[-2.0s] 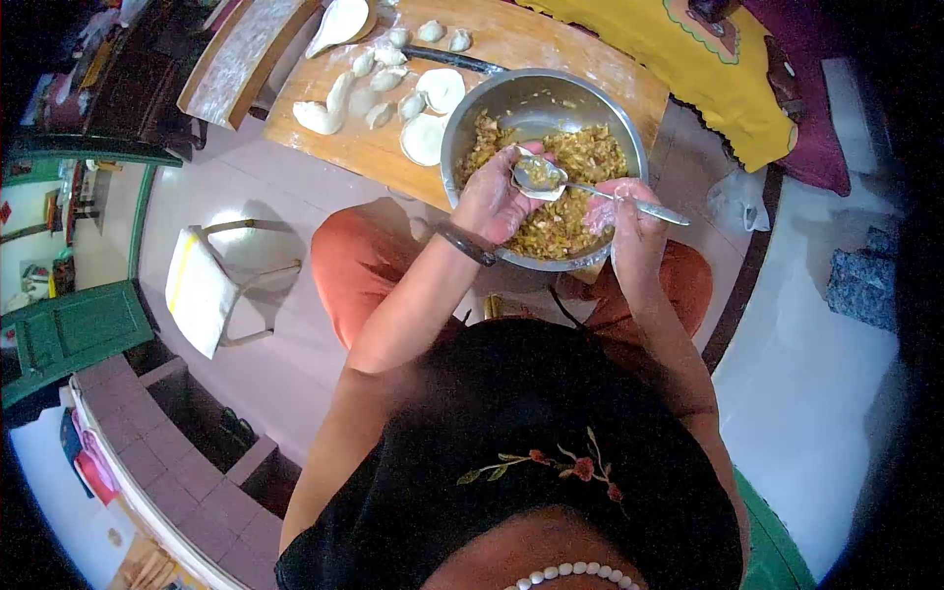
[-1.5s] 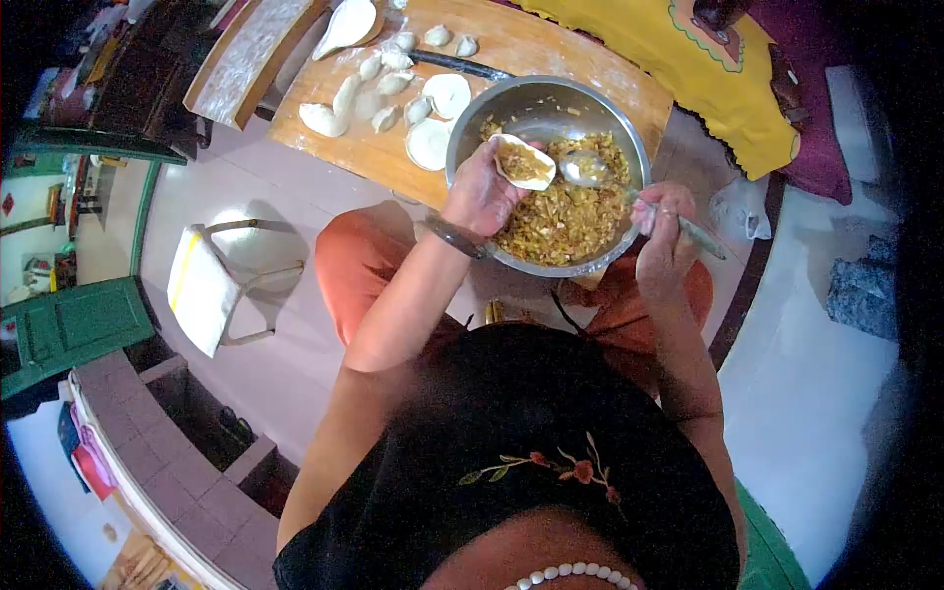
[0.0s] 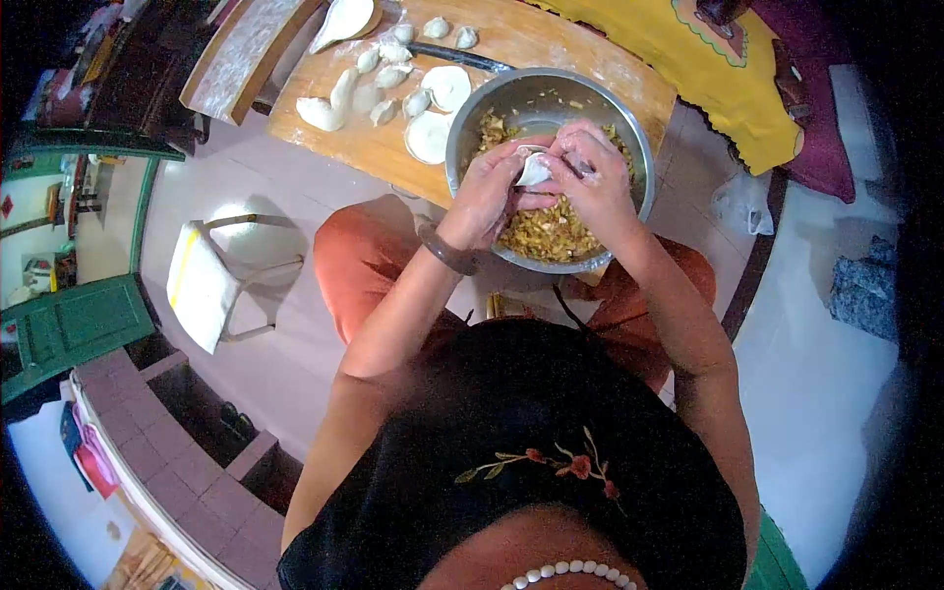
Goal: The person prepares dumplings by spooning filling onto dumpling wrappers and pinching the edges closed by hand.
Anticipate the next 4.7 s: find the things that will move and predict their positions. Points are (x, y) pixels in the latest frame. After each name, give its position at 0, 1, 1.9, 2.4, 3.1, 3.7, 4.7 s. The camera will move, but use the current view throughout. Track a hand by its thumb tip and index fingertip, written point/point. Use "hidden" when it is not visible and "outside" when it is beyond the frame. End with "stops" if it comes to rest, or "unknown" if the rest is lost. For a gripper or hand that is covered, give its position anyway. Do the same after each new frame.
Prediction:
metal spoon: (578, 167) (590, 172) (601, 177) (586, 189) (598, 174) (588, 189) (603, 173)
left hand: (527, 152)/(549, 143) (550, 185)/(539, 132) (551, 184)/(550, 140) (555, 184)/(558, 144) (554, 186)/(565, 149) (555, 188)/(551, 132) (555, 183)/(568, 153)
right hand: (551, 163)/(562, 154) (551, 172)/(545, 147) (565, 166)/(565, 151) (564, 174)/(562, 157) (566, 175)/(557, 149) (563, 177)/(564, 155) (568, 171)/(568, 153)

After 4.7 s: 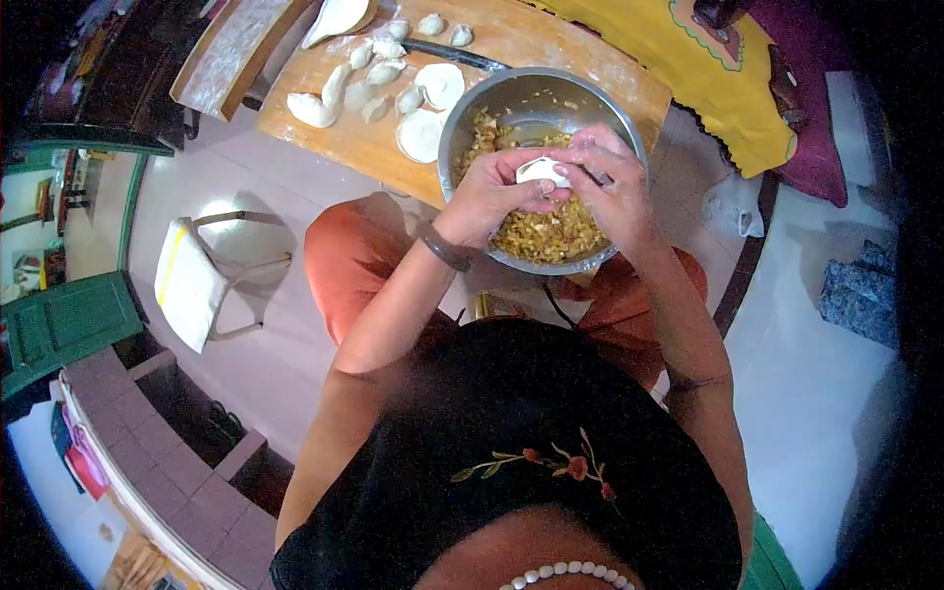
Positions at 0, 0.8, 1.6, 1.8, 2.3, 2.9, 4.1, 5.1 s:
metal spoon: (599, 176) (643, 189) (611, 170) (609, 160) (603, 156) (608, 154) (615, 155) (609, 128)
white dumpling wrapper with filling: (541, 173) (555, 181) (546, 140) (543, 136) (542, 135) (546, 139) (561, 138) (568, 100)
left hand: (550, 185)/(564, 154) (557, 200)/(564, 161) (543, 157)/(545, 125) (540, 151)/(544, 118) (542, 146)/(547, 120) (546, 149)/(553, 124) (568, 147)/(561, 123) (555, 91)/(556, 85)
right hand: (564, 172)/(564, 155) (606, 167)/(600, 141) (576, 145)/(570, 132) (576, 139)/(571, 125) (568, 140)/(570, 132) (575, 139)/(576, 130) (593, 135)/(595, 113) (586, 97)/(566, 90)

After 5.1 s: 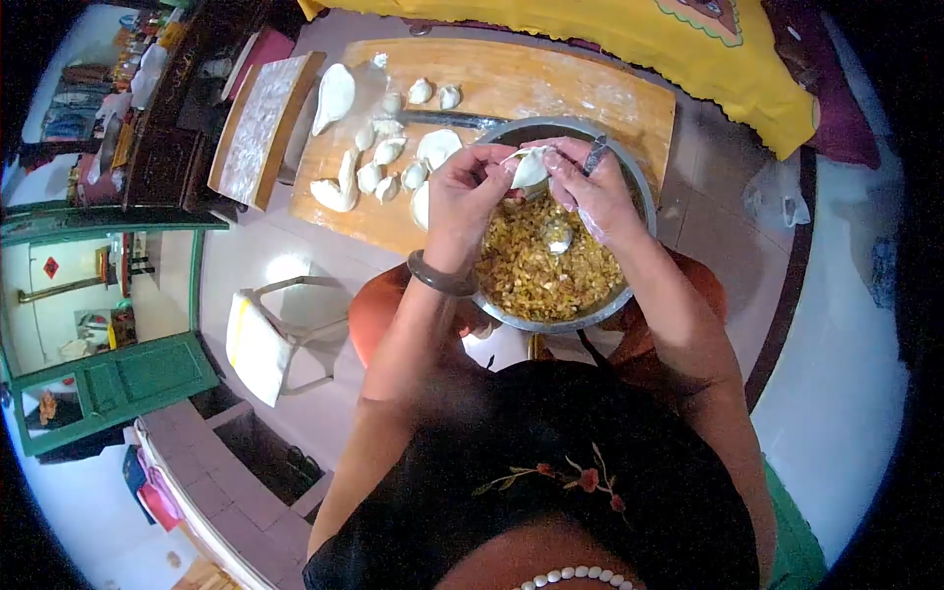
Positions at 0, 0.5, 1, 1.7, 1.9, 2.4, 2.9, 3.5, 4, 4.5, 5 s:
metal spoon: (580, 183) (578, 182) (587, 170) (586, 172) (586, 172) (586, 173) (575, 188) (561, 188) (518, 150) (497, 164) (499, 161)
white dumpling wrapper with filling: (529, 167) (529, 176) hidden hidden hidden hidden (536, 188) (495, 166) (515, 191) (511, 211) (509, 209)
left hand: (510, 164)/(514, 155) (516, 175)/(507, 169) (518, 201)/(512, 169) (543, 169)/(509, 117) (537, 166)/(514, 107) (554, 179)/(531, 117) (529, 173)/(529, 136) (466, 140)/(517, 159) (495, 166)/(530, 175) (499, 178)/(524, 203) (500, 173)/(533, 196)
right hand: (548, 158)/(529, 154) (538, 164)/(528, 164) (547, 167)/(536, 163) (549, 164)/(536, 162) (546, 163)/(533, 163) (544, 166)/(533, 166) (537, 168)/(529, 176) (555, 133)/(527, 134) (516, 157)/(505, 133) (505, 184)/(480, 154) (510, 173)/(490, 127)

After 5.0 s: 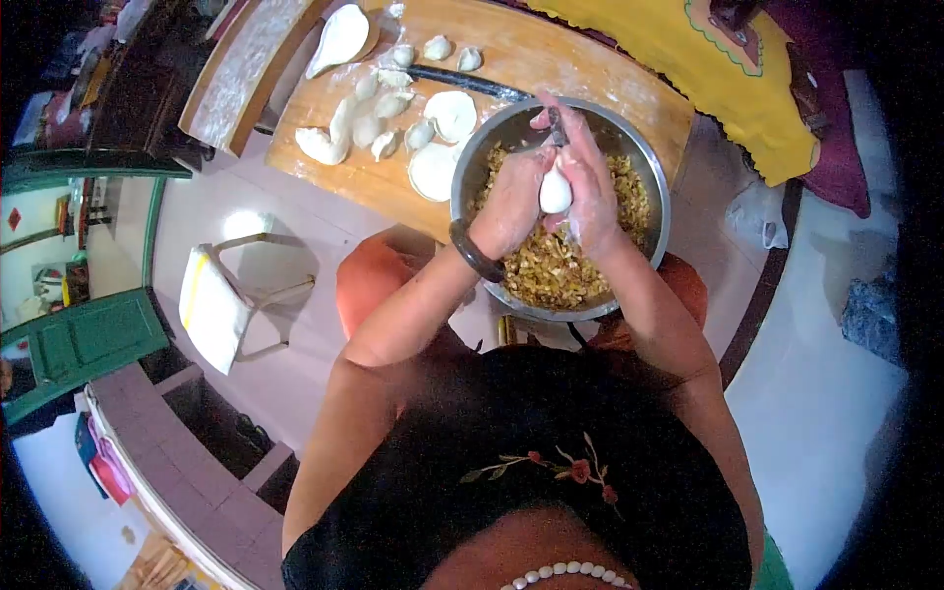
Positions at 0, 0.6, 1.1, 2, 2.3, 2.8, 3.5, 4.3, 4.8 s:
metal spoon: (559, 136) (586, 172) (586, 176) (590, 174) (595, 176) (591, 170) (604, 162) (593, 162) (589, 162)
white dumpling wrapper with filling: (555, 189) (532, 179) (530, 177) (536, 163) (544, 158) (541, 165) (481, 122) (342, 174) (357, 163)
left hand: (551, 149)/(574, 180) (489, 124)/(536, 116) (497, 124)/(544, 124) (547, 164)/(541, 142) (556, 179)/(551, 144) (554, 187)/(550, 144) (461, 102)/(485, 104) (329, 164)/(339, 161) (318, 181)/(321, 174)
right hand: (576, 151)/(551, 97) (545, 163)/(538, 159) (549, 164)/(551, 167) (555, 159)/(556, 159) (569, 153)/(565, 161) (556, 154)/(559, 156) (594, 122)/(574, 110) (574, 125)/(555, 120) (572, 119)/(551, 120)

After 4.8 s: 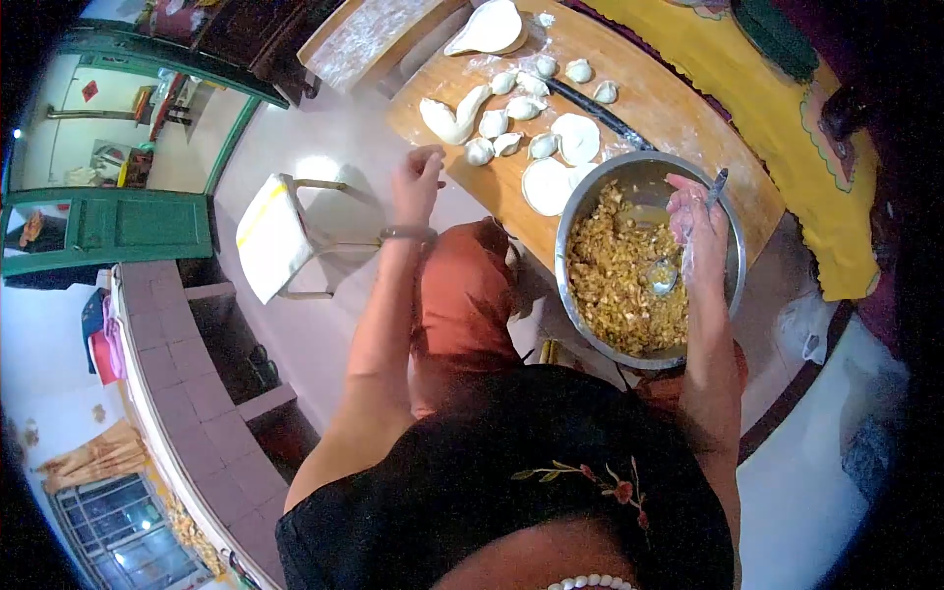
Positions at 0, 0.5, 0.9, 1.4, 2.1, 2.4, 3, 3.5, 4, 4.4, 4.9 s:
metal spoon: (693, 229) (696, 237) (703, 240) (705, 239) (706, 237) (705, 239) (748, 270) (626, 209) (723, 230) (687, 197) (725, 258)
round white dumpling wrapper: (575, 139) (575, 139) (575, 139) (575, 139) (584, 137) (593, 128) (528, 115) (527, 248) (538, 254) stops
left hand: (438, 155)/(441, 149) (544, 198)/(539, 175) (570, 188)/(578, 176) (576, 139)/(570, 131) (570, 127)/(564, 128) (593, 125)/(577, 111) (517, 110)/(512, 95) (523, 227)/(540, 220) (538, 233)/(550, 228) stops
right hand: (693, 186)/(672, 179) (696, 197)/(677, 185) (705, 200)/(681, 194) (707, 199)/(684, 193) (704, 199)/(683, 193) (708, 204)/(685, 200) (748, 272)/(741, 259) (626, 211)/(627, 202) (720, 232)/(725, 236) (686, 187)/(676, 195) (716, 263)/(719, 260)

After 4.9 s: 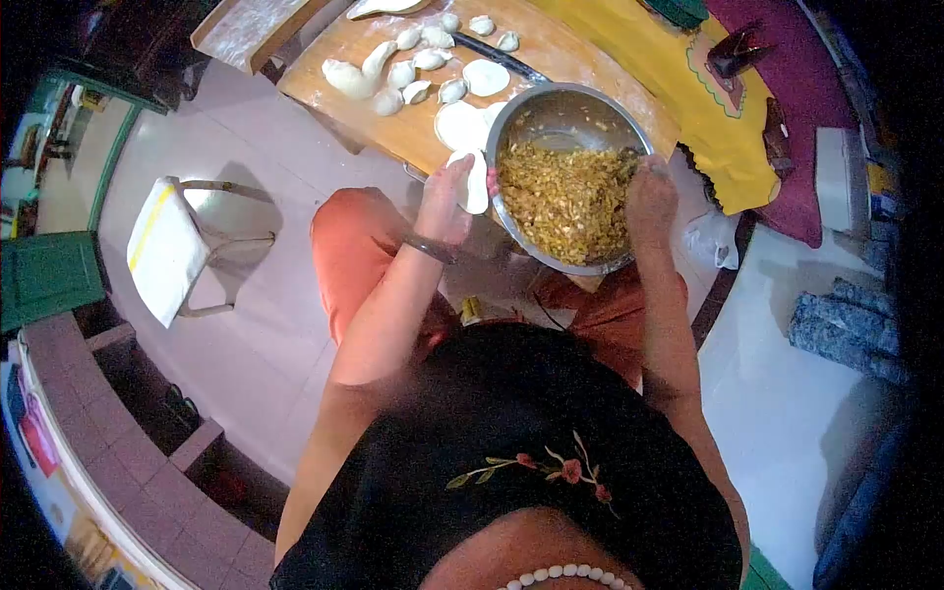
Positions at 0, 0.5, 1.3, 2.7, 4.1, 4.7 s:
metal spoon: (646, 162) (611, 143) (584, 140) (650, 174) (618, 240) (628, 243)
round white dumpling wrapper: (470, 180) (470, 179) (471, 179) (539, 161) (580, 173) (575, 173)
left hand: (471, 156)/(481, 156) (471, 155)/(481, 157) (467, 157)/(479, 157) (517, 136)/(542, 139) (561, 160)/(587, 160) (557, 157)/(583, 157)
right hand: (639, 166)/(639, 166) (615, 140)/(607, 139) (580, 155)/(576, 147) (668, 172)/(644, 168) (620, 249)/(620, 225) (629, 260)/(630, 234)

